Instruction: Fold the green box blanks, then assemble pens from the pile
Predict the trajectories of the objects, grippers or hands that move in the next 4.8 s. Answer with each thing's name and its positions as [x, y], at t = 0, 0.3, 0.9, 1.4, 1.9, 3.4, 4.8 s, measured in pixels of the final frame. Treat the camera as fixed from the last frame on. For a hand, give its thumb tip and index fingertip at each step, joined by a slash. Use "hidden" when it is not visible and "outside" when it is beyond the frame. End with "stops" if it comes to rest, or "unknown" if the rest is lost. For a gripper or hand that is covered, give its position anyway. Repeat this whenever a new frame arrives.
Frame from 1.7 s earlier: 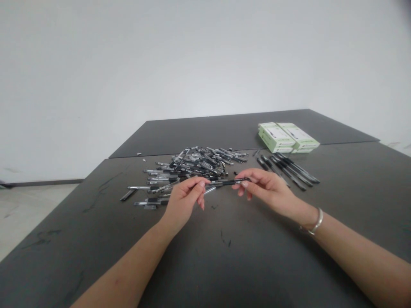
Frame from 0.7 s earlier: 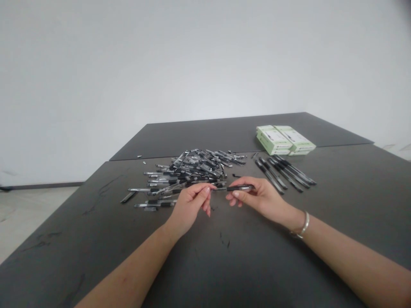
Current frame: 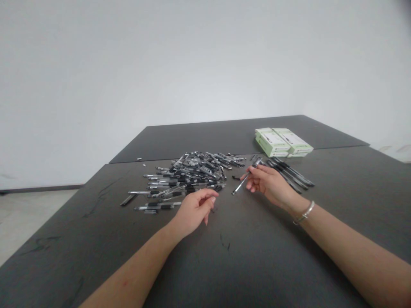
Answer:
black gel pen: [245, 179] [264, 184] hidden hidden hidden [267, 179] [267, 179]
clear pen barrel with black grip: hidden hidden hidden hidden hidden [202, 198] [200, 190]
left hand: [215, 200]/[219, 198] [214, 199]/[219, 200] [215, 200]/[219, 201] [214, 198]/[218, 200] [212, 197]/[217, 199] [194, 177]/[199, 182] [194, 178]/[200, 186]
right hand: [248, 167]/[248, 174] [255, 175]/[259, 179] [265, 170]/[270, 173] [250, 160]/[249, 159] [236, 166]/[237, 167] [224, 189]/[226, 192] [212, 179]/[215, 184]

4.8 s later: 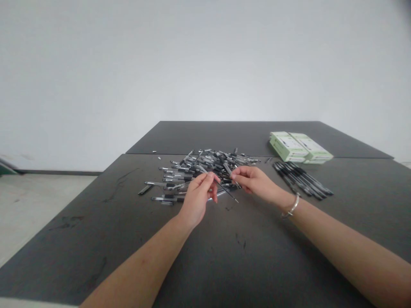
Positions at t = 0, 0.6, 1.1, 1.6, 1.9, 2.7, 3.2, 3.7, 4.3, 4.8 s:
clear pen barrel with black grip: [220, 186] [231, 193] [230, 194] [223, 188] [222, 187] [219, 190] [224, 190] stops
thin ink refill: [231, 175] [233, 187] [239, 182] [244, 177] [251, 177] [258, 167] [260, 167] [255, 170] hidden hidden
left hand: [215, 173]/[219, 182] [224, 182]/[232, 188] [229, 187]/[235, 193] [228, 187]/[235, 187] [231, 189]/[228, 167] [227, 189]/[232, 176] [230, 192]/[236, 179] [232, 194]/[239, 181] [228, 191]/[234, 178] [227, 190]/[233, 178]
right hand: [230, 176]/[232, 182] [233, 191]/[233, 200] [233, 201]/[235, 204] [244, 182]/[244, 182] [257, 177]/[250, 173] [270, 159]/[262, 164] [267, 160]/[259, 166] [256, 169]/[247, 176] [257, 167]/[250, 167] [251, 172]/[243, 168]

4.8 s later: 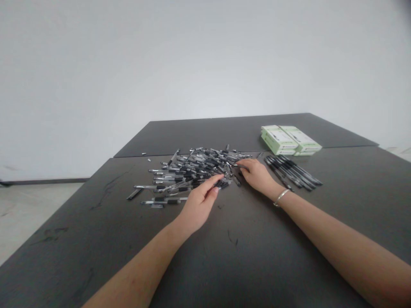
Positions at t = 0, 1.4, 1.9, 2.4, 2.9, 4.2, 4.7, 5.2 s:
clear pen barrel with black grip: [215, 188] [218, 190] [222, 192] [223, 194] stops
small metal pen tip: hidden [239, 176] [238, 182] [236, 185] [235, 190] stops
left hand: [217, 189]/[223, 176] [221, 193]/[229, 180] [224, 197]/[233, 183] [225, 197]/[234, 184] [224, 198]/[234, 187] [223, 202]/[234, 193] stops
right hand: [243, 168]/[235, 165] [242, 177]/[241, 175] [241, 184]/[240, 180] [239, 188]/[238, 184] [238, 191]/[236, 190] [238, 192]/[243, 204] [234, 193]/[246, 206] [233, 190]/[243, 206]

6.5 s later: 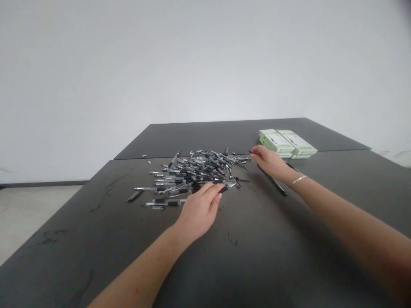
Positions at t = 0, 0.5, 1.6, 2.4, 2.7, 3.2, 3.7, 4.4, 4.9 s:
clear pen barrel with black grip: [220, 192] [221, 191] [227, 197] [228, 197] [230, 196] [268, 182] hidden hidden hidden
clear pen cap with black clip: [252, 152] [236, 184] [242, 192] [243, 191] [244, 189] [263, 165] hidden hidden hidden
left hand: [219, 194]/[226, 187] [220, 196]/[227, 187] [224, 202]/[230, 193] [224, 202]/[228, 195] [226, 203]/[230, 193] [217, 199]/[227, 195] [214, 195]/[221, 194] [210, 197]/[212, 198] [210, 195]/[212, 197]
right hand: [253, 156]/[251, 153] [245, 188]/[236, 182] [243, 197]/[238, 191] [238, 196]/[236, 193] [235, 197]/[232, 194] [261, 169]/[266, 176] [266, 172]/[273, 176] [235, 170]/[232, 172] [224, 173]/[225, 174]

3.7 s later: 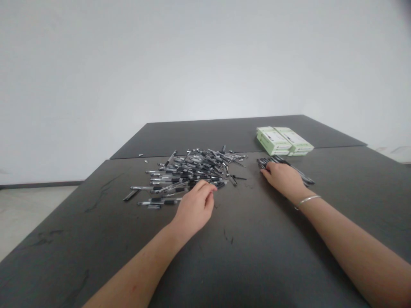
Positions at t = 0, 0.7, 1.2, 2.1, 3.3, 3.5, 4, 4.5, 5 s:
clear pen barrel with black grip: hidden [212, 192] [210, 191] [208, 188] [206, 179] stops
left hand: [210, 194]/[217, 192] [206, 196]/[209, 197] [206, 193]/[208, 195] [208, 191]/[211, 191] [206, 181]/[205, 182] stops
right hand: [263, 170]/[269, 173] [232, 169]/[229, 170] [220, 172]/[222, 173] [220, 166]/[221, 166] [269, 153]/[270, 154] stops

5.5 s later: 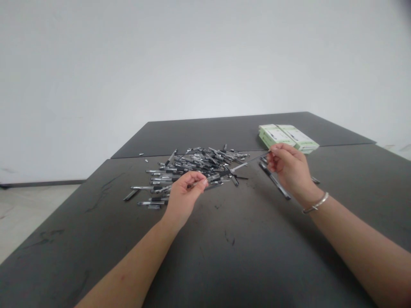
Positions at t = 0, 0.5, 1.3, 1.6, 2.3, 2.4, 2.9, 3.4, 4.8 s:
clear pen barrel with black grip: [209, 180] [209, 180] [219, 186] [228, 198] [225, 197] [226, 197] [226, 198] [225, 197] [208, 188]
thin ink refill: [251, 161] [251, 161] [235, 178] [244, 172] [263, 162] [263, 162] [262, 162] [259, 164] hidden
left hand: [207, 182]/[206, 182] [207, 182]/[206, 183] [215, 189]/[218, 185] [225, 204]/[234, 201] [227, 205]/[232, 190] [227, 205]/[234, 191] [227, 206]/[233, 193] [226, 205]/[232, 191] [213, 189]/[216, 183]
right hand: [270, 151]/[272, 152] [269, 150]/[271, 152] [250, 164]/[248, 167] [249, 162]/[247, 168] [271, 148]/[269, 153] [271, 149]/[270, 154] [270, 149]/[268, 155] [267, 149]/[265, 156] [233, 176]/[228, 177]

